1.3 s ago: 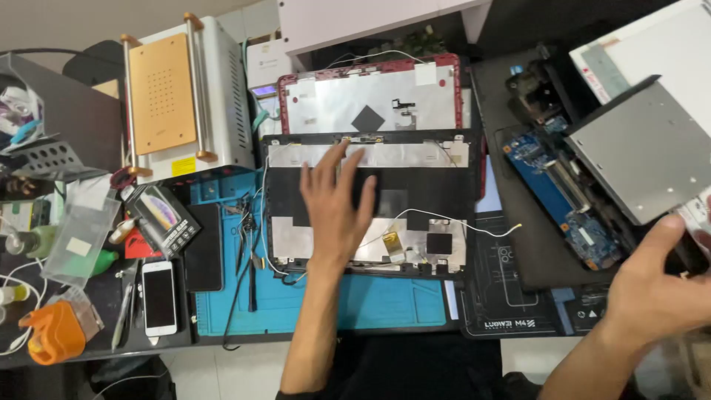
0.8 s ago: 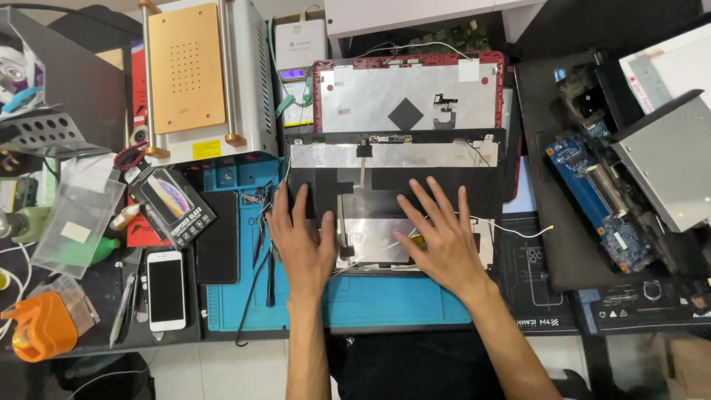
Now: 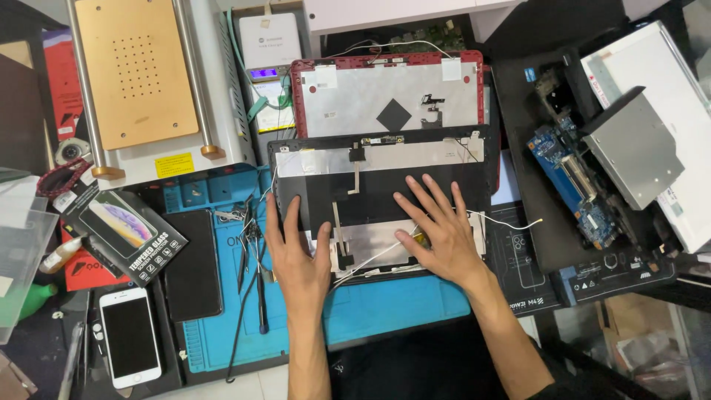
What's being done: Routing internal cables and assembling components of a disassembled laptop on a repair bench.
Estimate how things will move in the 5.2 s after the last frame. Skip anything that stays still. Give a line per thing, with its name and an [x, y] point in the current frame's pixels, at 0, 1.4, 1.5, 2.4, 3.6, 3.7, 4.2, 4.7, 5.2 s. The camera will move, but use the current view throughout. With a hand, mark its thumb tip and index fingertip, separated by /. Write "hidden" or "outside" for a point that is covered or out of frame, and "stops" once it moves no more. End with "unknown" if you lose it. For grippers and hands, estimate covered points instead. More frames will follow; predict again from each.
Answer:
white antenna cable: [339, 281] [339, 281] [339, 281] [277, 283] [298, 273] [299, 274] [286, 273] stops
left hand: [327, 227]/[296, 199] [288, 185]/[269, 166] [277, 173]/[266, 164] [268, 162]/[264, 161] [282, 154]/[277, 157] [282, 153]/[276, 156] [280, 167]/[276, 161] [274, 164]/[268, 163] [273, 159]/[266, 155]
right hand: [397, 235]/[396, 197] [341, 209]/[332, 169] [333, 208]/[325, 167] [303, 187]/[303, 163] [307, 186]/[297, 165] [308, 185]/[297, 164] [308, 185]/[296, 164] stops

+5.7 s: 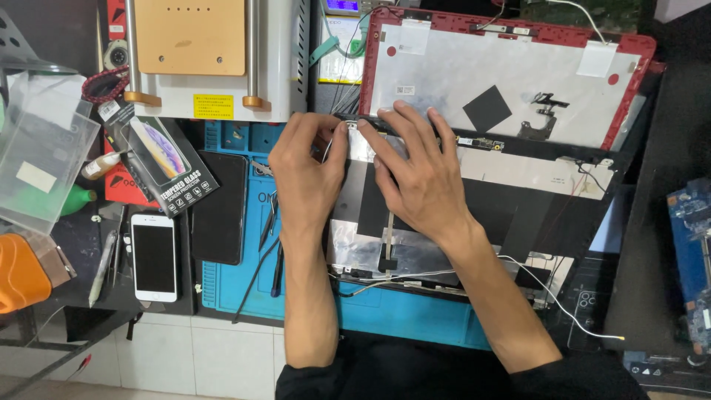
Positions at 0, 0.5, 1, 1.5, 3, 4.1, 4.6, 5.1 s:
white antenna cable: [344, 280] [338, 280] [328, 273] [330, 275] [335, 283] [333, 281] [327, 274] [327, 276]
left hand: [343, 125]/[335, 126] [339, 126]/[333, 119] [326, 132]/[322, 125] [325, 131]/[320, 127] [342, 142]/[347, 124] [337, 139]/[339, 124] [318, 138]/[315, 129] [318, 145]/[326, 129]
right hand: [379, 161]/[363, 124] [385, 160]/[367, 129] [382, 162]/[360, 128] [382, 160]/[361, 128] [389, 163]/[365, 125] [388, 159]/[373, 137] [386, 166]/[356, 126] [385, 163]/[351, 125]

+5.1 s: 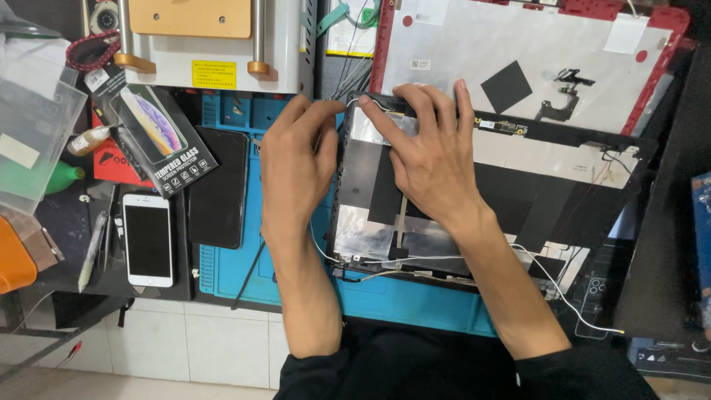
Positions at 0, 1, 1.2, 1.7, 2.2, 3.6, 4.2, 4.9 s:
left hand: [328, 121]/[338, 103] [328, 117]/[336, 102] [333, 119]/[340, 106] [344, 122]/[351, 110] [349, 130]/[350, 111] [338, 130]/[335, 124] [344, 134]/[337, 134] [357, 124]/[348, 120]
right hand: [397, 143]/[365, 101] [400, 136]/[363, 97] [400, 136]/[363, 98] [401, 137]/[361, 98] [402, 137]/[362, 97] [407, 137]/[358, 109] [405, 136]/[356, 112] [410, 137]/[364, 109]

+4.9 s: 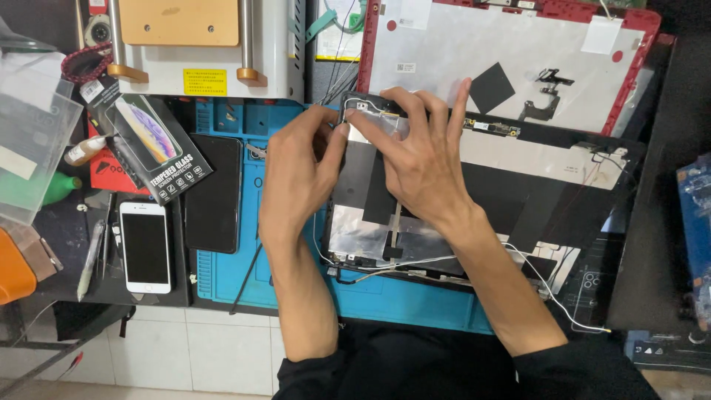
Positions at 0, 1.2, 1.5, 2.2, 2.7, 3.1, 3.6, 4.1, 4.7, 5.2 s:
white antenna cable: [333, 264] [338, 261] [336, 268] [362, 276] [360, 275] [351, 269] [354, 276] stops
left hand: [346, 127]/[337, 124] [336, 137]/[336, 127] [344, 140]/[342, 130] [348, 164]/[346, 151] [337, 165]/[337, 150] [326, 162]/[326, 149] [335, 168]/[335, 152] [341, 166]/[337, 157] [336, 173]/[332, 166] [337, 176]/[333, 169]
right hand: [399, 139]/[352, 112] [383, 145]/[354, 110] [384, 144]/[354, 109] [379, 147]/[352, 125] [376, 143]/[351, 137] [373, 144]/[349, 138] [379, 145]/[347, 140] [381, 147]/[348, 138] [371, 145]/[345, 150] [371, 144]/[345, 151]

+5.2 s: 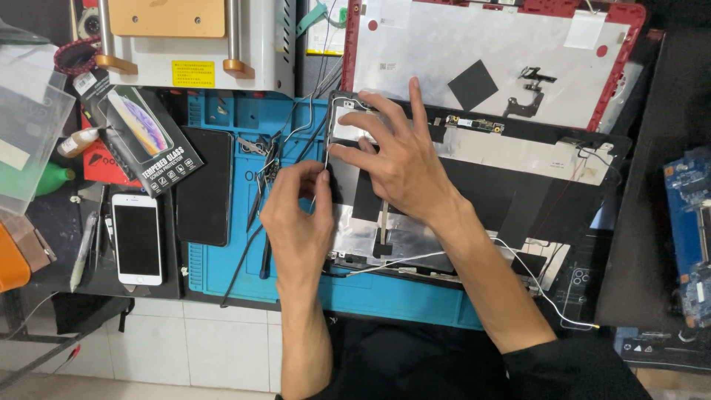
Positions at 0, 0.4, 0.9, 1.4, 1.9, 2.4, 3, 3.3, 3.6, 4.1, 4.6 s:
left hand: [324, 174]/[319, 167] [320, 168]/[315, 166] [319, 179]/[319, 173] [328, 196]/[325, 188] [315, 194]/[307, 191] [323, 199]/[317, 193] [325, 197]/[307, 193] [320, 202]/[302, 199] [313, 209]/[298, 206] [322, 212]/[307, 212] [306, 212]/[293, 213]
right hand: [359, 144]/[333, 150] [362, 150]/[336, 154] [368, 154]/[333, 160] [365, 160]/[332, 163] [334, 177]/[333, 165] [333, 178]/[334, 165] [327, 186]/[331, 164] [329, 187]/[332, 166] [328, 188]/[333, 165] [327, 195]/[330, 164] [325, 195]/[329, 161]

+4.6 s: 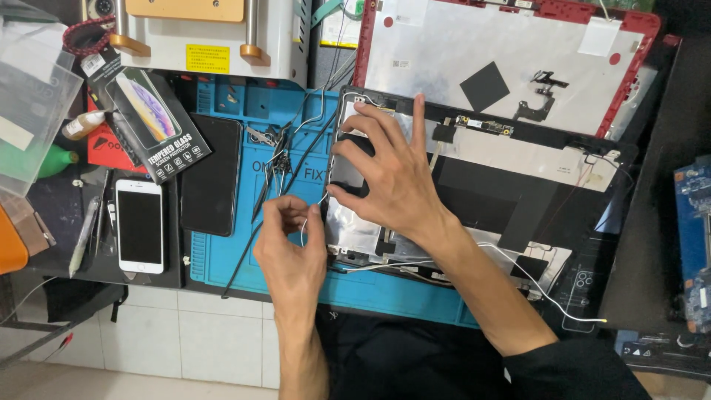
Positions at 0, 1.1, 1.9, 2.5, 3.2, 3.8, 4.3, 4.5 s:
black laptop display back cover: [471, 194] [469, 194] [468, 195] [467, 196] [467, 201] [472, 205] [478, 168] [477, 161]
white antenna cable: [344, 270] [348, 280] [345, 274] [345, 273] [351, 276] [354, 283] [352, 252] [348, 249]
left hand: [314, 207]/[301, 208] [324, 234]/[321, 223] [317, 232]/[311, 226] [315, 229]/[312, 226] [325, 223]/[319, 208] [327, 220]/[322, 215] [327, 186]/[321, 184] [324, 184]/[320, 179]
right hand: [333, 191]/[339, 156] [332, 191]/[337, 157] [333, 198]/[337, 155] [336, 198]/[336, 159] [397, 139]/[399, 101] [413, 104]/[408, 99] [373, 113]/[366, 85] [334, 194]/[327, 154]

